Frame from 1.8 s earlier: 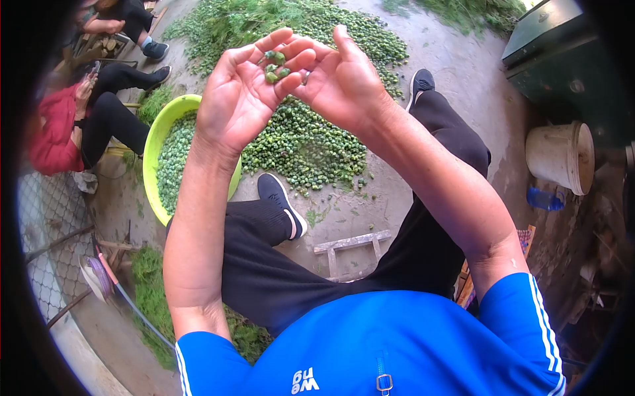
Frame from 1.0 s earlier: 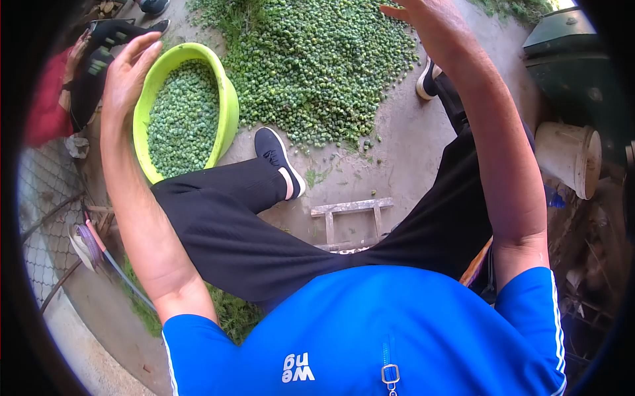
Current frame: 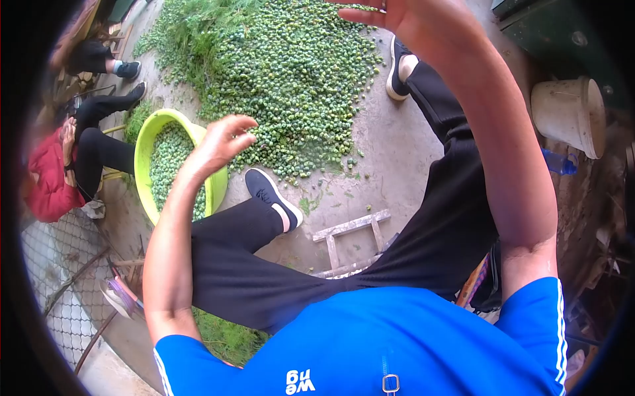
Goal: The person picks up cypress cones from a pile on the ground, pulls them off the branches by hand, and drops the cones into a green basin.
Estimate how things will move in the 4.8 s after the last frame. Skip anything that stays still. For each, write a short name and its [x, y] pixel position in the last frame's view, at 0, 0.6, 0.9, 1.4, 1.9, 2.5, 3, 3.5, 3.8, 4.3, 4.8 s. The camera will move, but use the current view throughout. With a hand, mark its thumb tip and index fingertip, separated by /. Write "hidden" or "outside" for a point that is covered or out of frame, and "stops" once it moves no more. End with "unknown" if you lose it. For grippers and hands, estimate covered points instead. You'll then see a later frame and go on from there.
cypress sprig with green cones: hidden hidden hidden [239, 89] [225, 38] [241, 18] [221, 40] [230, 38] [225, 50] [228, 58] [228, 55]
left hand: [252, 138]/[254, 126] [281, 66]/[278, 59] [283, 73]/[277, 65] [242, 70]/[248, 73] [200, 6]/outside [134, 29]/[146, 11] [199, 47]/[197, 43] [163, 45]/[153, 16] [204, 55]/[206, 25] [202, 68]/[210, 46] [160, 59]/[163, 41]
right hand: outside outside outside outside [259, 14]/[219, 41] outside [237, 1]/[195, 14] outside/[196, 11] [246, 1]/[219, 22] [244, 10]/[197, 37] [245, 6]/[192, 33]

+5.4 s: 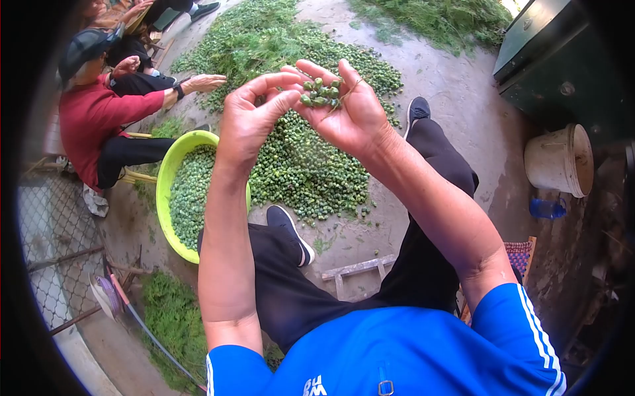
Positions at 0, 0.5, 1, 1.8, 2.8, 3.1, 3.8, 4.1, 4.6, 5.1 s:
cypress sprig with green cones: [320, 94] [321, 92] [316, 99] [313, 108] [315, 110] [319, 103] [295, 123] [298, 123] [291, 123] [276, 126]
left hand: [294, 93]/[295, 83] [260, 79]/[266, 69] [299, 99]/[297, 94] [315, 122]/[315, 97] [264, 94]/[269, 82] [188, 121]/[187, 107] [287, 131]/[292, 111] [297, 131]/[301, 110] [288, 132]/[288, 117] [274, 131]/[276, 116]
right hand: [343, 62]/[299, 66] [344, 59]/[297, 64] [337, 64]/[292, 70] [331, 73]/[290, 80] [326, 77]/[287, 86] [332, 68]/[289, 78] [300, 92]/[265, 97] [311, 87]/[273, 99] [304, 89]/[272, 110] [282, 115]/[284, 116]

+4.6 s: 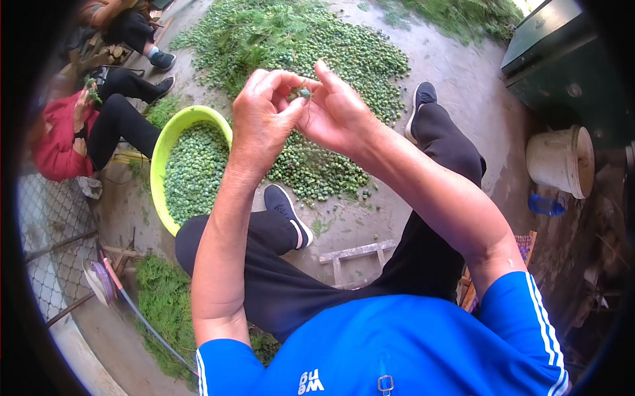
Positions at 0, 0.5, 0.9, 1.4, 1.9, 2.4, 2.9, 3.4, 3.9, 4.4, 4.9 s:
cypress sprig with green cones: [303, 93] [286, 96] [284, 94] [289, 96] [284, 99] hidden hidden hidden hidden hidden hidden
left hand: [299, 102]/[300, 86] [283, 101]/[286, 85] [279, 104]/[284, 84] [290, 102]/[290, 86] [285, 103]/[288, 89] [173, 127]/[171, 110] [246, 132]/[244, 112] [310, 137]/[313, 128] [338, 103]/[339, 87] [327, 115]/[331, 105] [343, 53]/[347, 51]
right hand: [318, 59]/[283, 78] [293, 84]/[294, 86] [294, 87]/[295, 87] [295, 87]/[294, 87] [296, 90]/[293, 94] [350, 43]/[352, 32] [388, 26]/[373, 18] [441, 25]/[422, 20] [462, 43]/[442, 34] [453, 40]/[430, 38] [392, 48]/[368, 54]

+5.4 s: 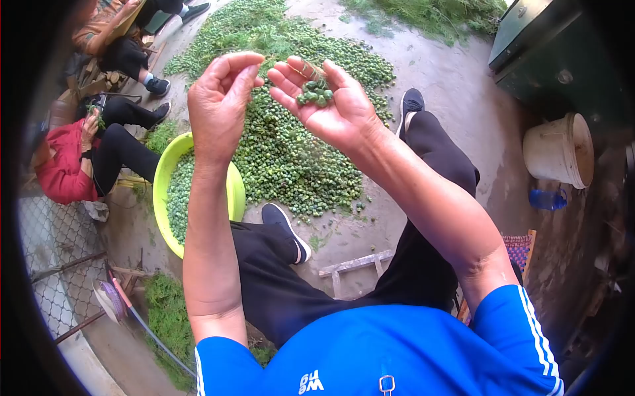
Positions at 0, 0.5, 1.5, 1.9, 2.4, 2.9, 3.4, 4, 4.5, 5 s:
cypress sprig with green cones: [315, 91] [297, 95] [300, 106] [309, 99] [307, 102] [308, 101] [311, 95] [294, 86] [265, 86] hidden
left hand: [255, 66]/[260, 57] [282, 106]/[280, 82] [283, 104]/[289, 92] [239, 76]/[249, 69] [312, 110]/[306, 89] [271, 92]/[271, 76] [269, 77]/[276, 84] [293, 91]/[293, 80] [261, 93]/[263, 84] [183, 174]/[175, 157]
right hand: [327, 61]/[294, 62] [318, 56]/[270, 63] [311, 64]/[272, 74] [324, 58]/[275, 67] [330, 58]/[276, 67] [329, 58]/[275, 71] [333, 52]/[276, 64] [320, 56]/[288, 71] [316, 56]/[287, 74] [329, 56]/[301, 69]

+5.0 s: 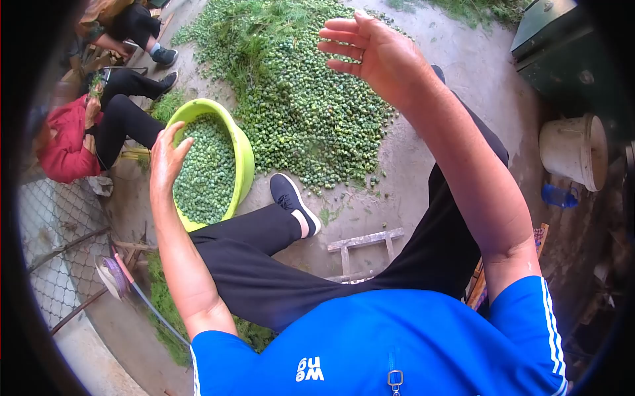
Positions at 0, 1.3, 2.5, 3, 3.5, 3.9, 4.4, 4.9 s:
cypress sprig with green cones: hidden hidden [283, 58] [332, 57] [327, 55] [330, 50] [331, 50] [326, 57]
left hand: [189, 140]/[180, 122] [287, 111]/[279, 98] [286, 42]/[291, 43] [291, 23]/[293, 12] [314, 57]/[315, 44] [294, 33]/[305, 27] [313, 44]/[315, 37] [327, 54]/[329, 39]
right hand: [362, 13]/[328, 26] [429, 19]/[393, 22] [375, 25]/[351, 36] [349, 28]/[314, 27] [336, 18]/[291, 20] [347, 16]/[303, 18] [347, 18]/[303, 21] [344, 19]/[309, 32]

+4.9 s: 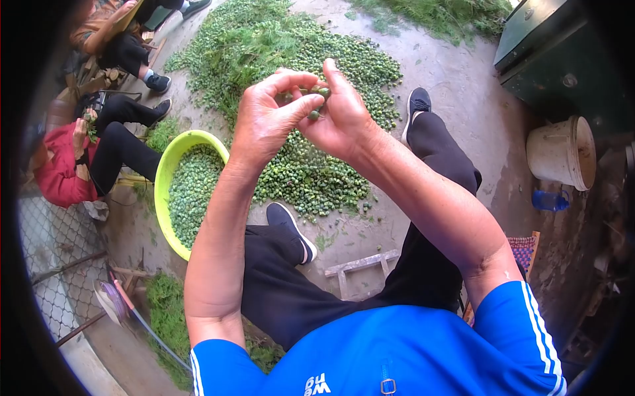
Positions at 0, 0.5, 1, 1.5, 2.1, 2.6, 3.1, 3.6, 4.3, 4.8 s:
cypress sprig with green cones: [317, 100] [315, 105] [309, 91] [305, 97] [299, 102] [304, 111] [306, 100] [311, 107] [309, 113] [299, 107]
left hand: [318, 99]/[319, 84] [314, 97]/[308, 91] [197, 110]/[197, 102] [163, 134]/[159, 129] [265, 107]/[269, 95] [282, 101]/[284, 90] [262, 98]/[269, 85] [302, 113]/[301, 102] [300, 111]/[300, 100] [267, 94]/[275, 82]
right hand: [333, 60]/[300, 73] [326, 63]/[290, 78] [334, 56]/[283, 66] [326, 62]/[277, 72] [325, 60]/[272, 78] [325, 62]/[274, 83] [334, 56]/[279, 72] [329, 56]/[275, 76] [323, 63]/[274, 82] [292, 86]/[283, 92]

